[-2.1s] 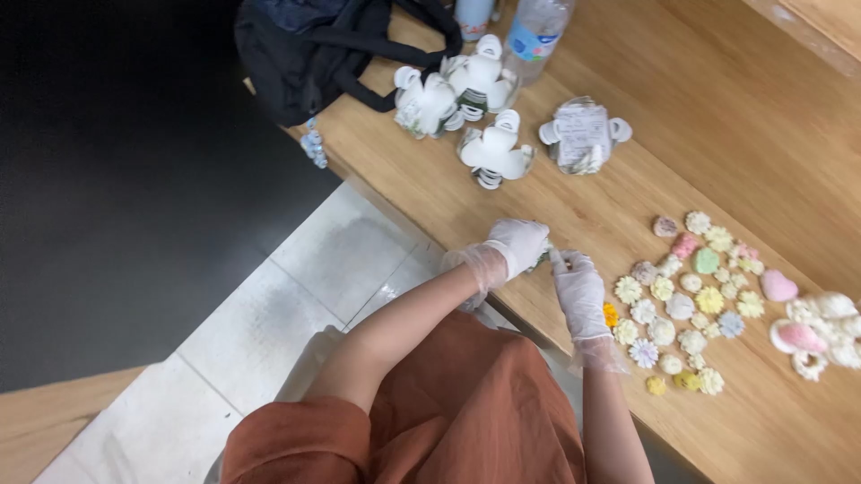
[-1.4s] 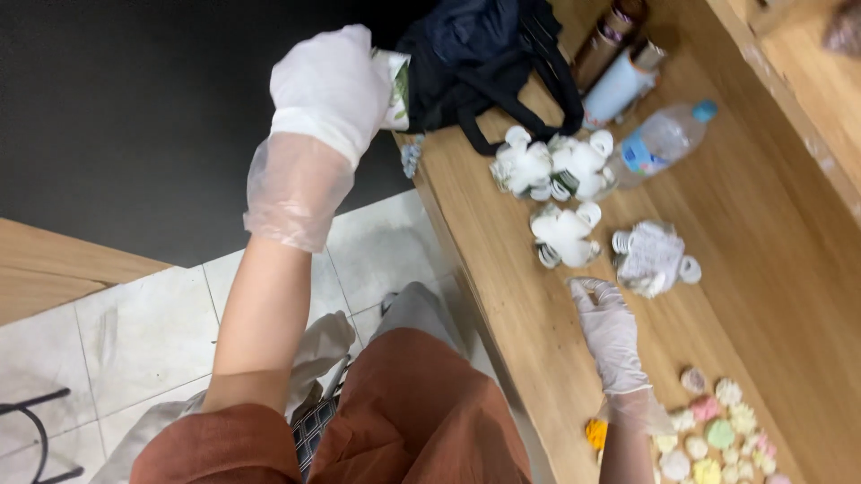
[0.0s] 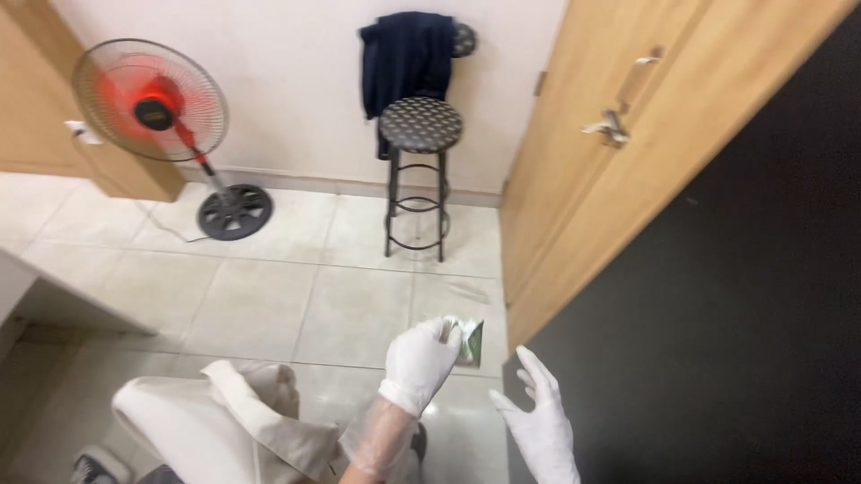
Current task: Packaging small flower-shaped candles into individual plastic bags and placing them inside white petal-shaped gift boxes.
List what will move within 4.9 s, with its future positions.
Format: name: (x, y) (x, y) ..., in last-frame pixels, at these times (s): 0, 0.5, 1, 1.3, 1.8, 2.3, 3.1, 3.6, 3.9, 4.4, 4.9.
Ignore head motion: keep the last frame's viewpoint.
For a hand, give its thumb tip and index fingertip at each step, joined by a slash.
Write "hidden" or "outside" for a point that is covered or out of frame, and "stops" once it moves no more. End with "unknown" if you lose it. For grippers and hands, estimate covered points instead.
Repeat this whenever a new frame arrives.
green and white leaf-patterned gift box: (467, 342) (403, 193) (305, 125) (245, 128) (81, 112) outside outside outside outside outside outside
left hand: (461, 329)/(455, 340) (391, 177)/(389, 186) (296, 109)/(299, 119) (227, 110)/(234, 120) (74, 102)/(84, 111) outside outside outside outside outside outside
right hand: (491, 397)/(524, 349) (376, 215)/(412, 171) (316, 148)/(312, 127) (258, 143)/(248, 132) (105, 120)/(91, 108) outside outside outside outside outside outside

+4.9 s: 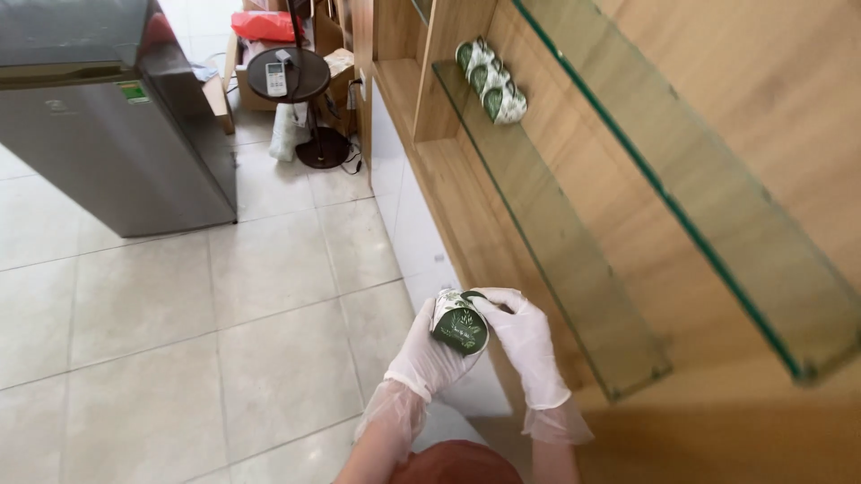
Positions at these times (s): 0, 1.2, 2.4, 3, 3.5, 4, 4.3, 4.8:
green and white leaf-patterned gift box: (459, 324) (518, 127) (521, 124) hidden hidden hidden hidden hidden
left hand: (431, 299)/(462, 295) (487, 166)/(499, 155) unknown
right hand: (477, 304)/(475, 294) (501, 133)/(535, 126) (500, 206)/(512, 207) outside outside unknown

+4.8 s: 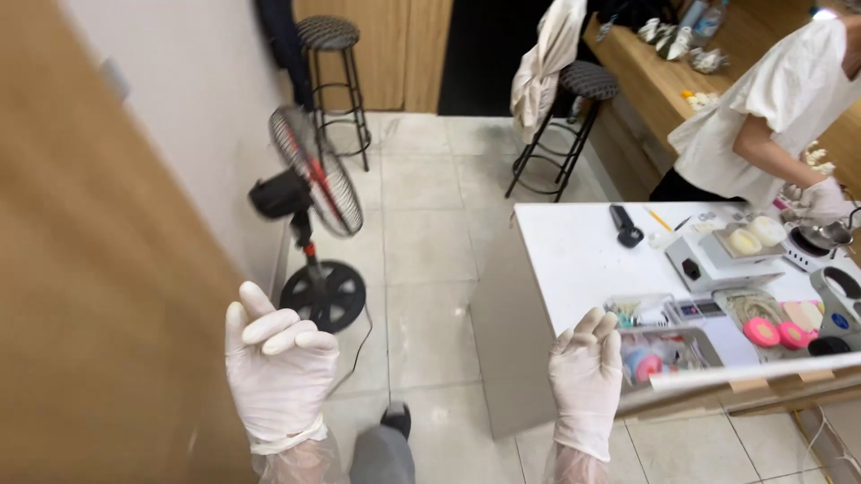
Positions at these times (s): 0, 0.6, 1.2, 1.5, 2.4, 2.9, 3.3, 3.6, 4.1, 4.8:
left hand: (232, 312)/(241, 293) (368, 82)/(374, 68) outside outside outside outside outside outside (672, 7)/(670, 16) (682, 13)/(679, 24)
right hand: (615, 331)/(609, 316) (566, 136)/(557, 130) (525, 21)/(520, 19) outside outside outside (669, 3)/(669, 11) (677, 17)/(675, 21) (686, 27)/(684, 33) (704, 20)/(704, 26)

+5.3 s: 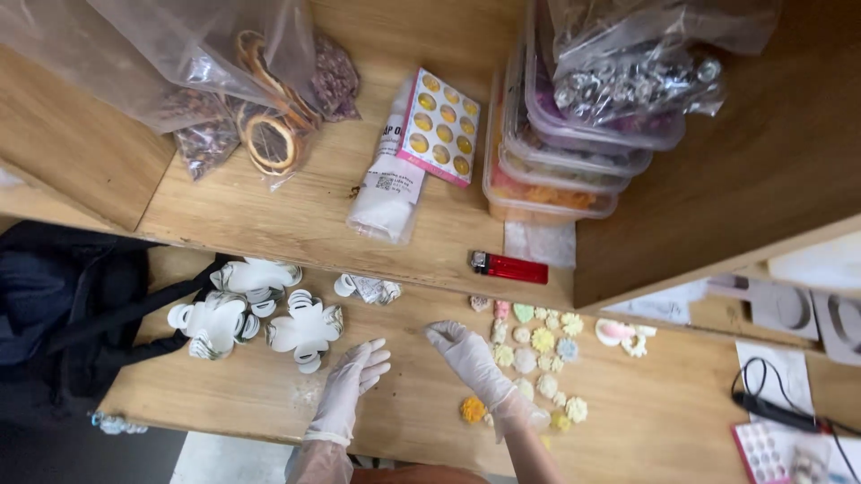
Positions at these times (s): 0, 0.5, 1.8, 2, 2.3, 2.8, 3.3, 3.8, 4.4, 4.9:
small clear plastic bag with printed text: (370, 286) (370, 286) (378, 267) (375, 271) (378, 319) outside (393, 462) (403, 440) (435, 464) (463, 455)
left hand: (363, 346)/(379, 342) (369, 374)/(381, 368) (299, 449)/(319, 438) (306, 442)/(325, 433) (335, 404)/(322, 382) (393, 483)/(409, 449) (381, 461)/(399, 439) (403, 452)/(417, 430) (412, 449)/(429, 431) (452, 471)/(466, 441)
right hand: (430, 335)/(433, 328) (445, 356)/(444, 348) (384, 279)/(385, 275) (392, 263)/(390, 256) (409, 328)/(406, 316) (458, 468)/(449, 451) (446, 474)/(453, 443) (421, 457)/(427, 437) (471, 444)/(472, 433) (495, 452)/(493, 437)

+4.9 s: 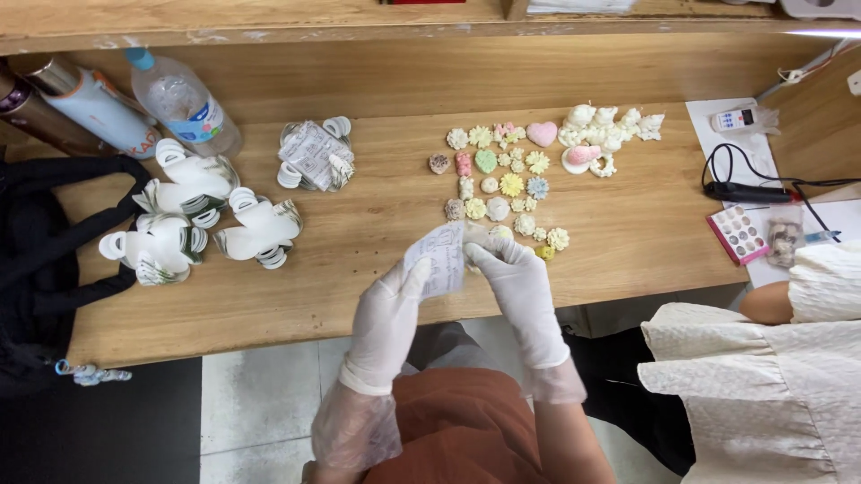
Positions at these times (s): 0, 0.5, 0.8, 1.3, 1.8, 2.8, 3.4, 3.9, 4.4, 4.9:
small clear plastic bag with printed text: (439, 259) (453, 249) (444, 248) (427, 195) (428, 214) (410, 226) (440, 239) (424, 228) (441, 248) (451, 243)
left hand: (426, 266)/(436, 242) (475, 363)/(432, 309) (589, 402)/(545, 345) (536, 273)/(468, 188) (457, 240)/(396, 183) (433, 246)/(431, 204) (446, 251)/(407, 204) (417, 233)/(391, 195) (430, 259)/(400, 208) (457, 279)/(442, 249)
right hand: (471, 249)/(467, 241) (501, 244)/(498, 242) (491, 246)/(491, 241) (492, 204)/(484, 194) (461, 230)/(458, 210) (441, 249)/(455, 229) (455, 243)/(468, 235) (427, 266)/(438, 260) (466, 258)/(479, 248) (478, 253)/(484, 248)

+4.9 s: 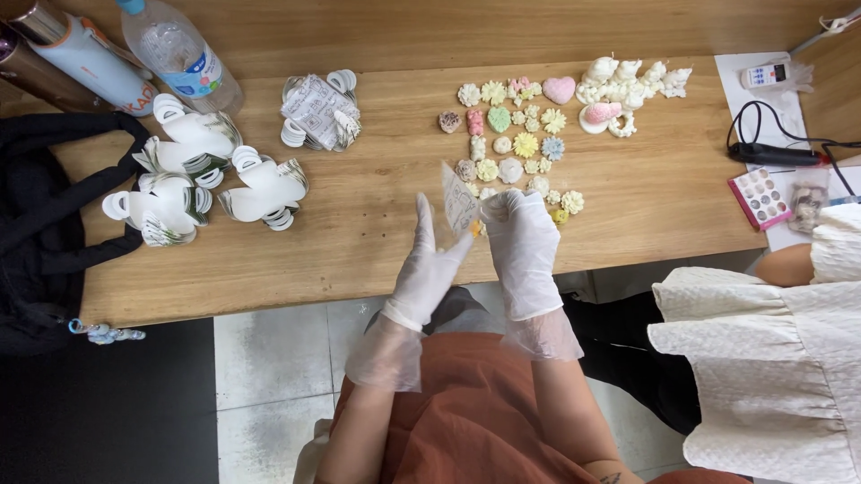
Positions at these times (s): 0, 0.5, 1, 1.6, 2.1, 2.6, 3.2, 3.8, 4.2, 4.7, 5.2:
small clear plastic bag with printed text: (460, 202) (440, 231) (433, 246) (392, 249) (383, 251) (380, 248) (347, 237) (339, 223) (344, 221) (382, 222) (397, 225)
orange flower-shaped candle: (475, 227) (475, 227) (475, 227) (475, 227) (475, 227) (456, 233) (451, 234) (516, 249) (547, 278) (485, 321) (433, 346)
left hand: (465, 240)/(450, 209) (414, 197)/(439, 200) (407, 212)/(431, 209) (362, 219)/(401, 218) (352, 224)/(393, 223) (348, 225)/(390, 222) (311, 216)/(358, 207) (290, 193)/(349, 175) (289, 190)/(352, 165) (318, 190)/(380, 153) (336, 195)/(401, 153)
right hand: (488, 213)/(494, 207) (462, 225)/(460, 218) (448, 233)/(447, 224) (501, 234)/(514, 215) (461, 247)/(479, 221) (456, 248)/(466, 222) (457, 236)/(457, 221) (471, 278)/(496, 210) (477, 303)/(507, 228) (446, 335)/(459, 263) (418, 345)/(436, 277)

